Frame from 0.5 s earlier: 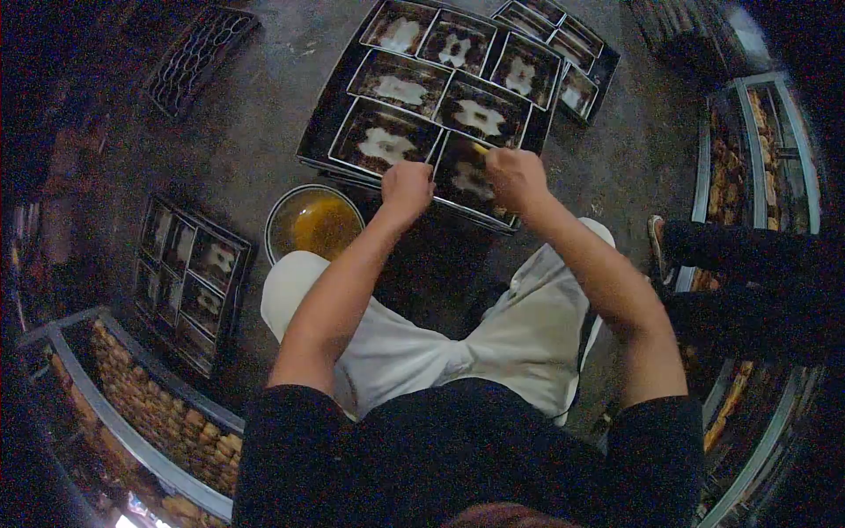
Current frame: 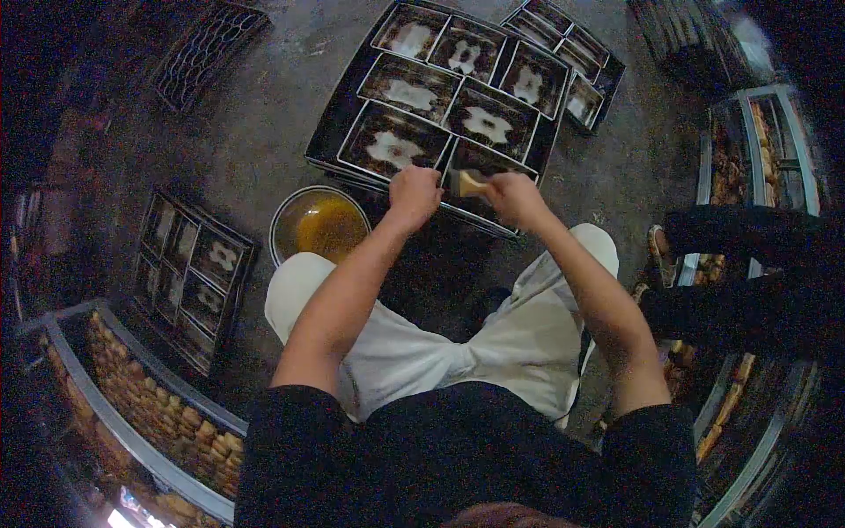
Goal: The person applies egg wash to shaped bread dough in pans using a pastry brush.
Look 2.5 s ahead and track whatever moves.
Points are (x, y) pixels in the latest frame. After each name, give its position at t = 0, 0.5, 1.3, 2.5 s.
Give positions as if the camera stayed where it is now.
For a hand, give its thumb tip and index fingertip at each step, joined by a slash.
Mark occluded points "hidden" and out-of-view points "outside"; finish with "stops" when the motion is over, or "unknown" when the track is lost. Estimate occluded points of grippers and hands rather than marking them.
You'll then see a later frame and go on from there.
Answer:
wooden-handled pastry brush: (473, 185) (514, 158) (340, 248) (393, 150)
left hand: (440, 190)/(432, 185) (433, 172)/(423, 167) (253, 210)/(239, 203) (311, 163)/(308, 153)
right hand: (492, 190)/(496, 189) (542, 170)/(544, 177) (349, 247)/(353, 241) (424, 151)/(428, 164)

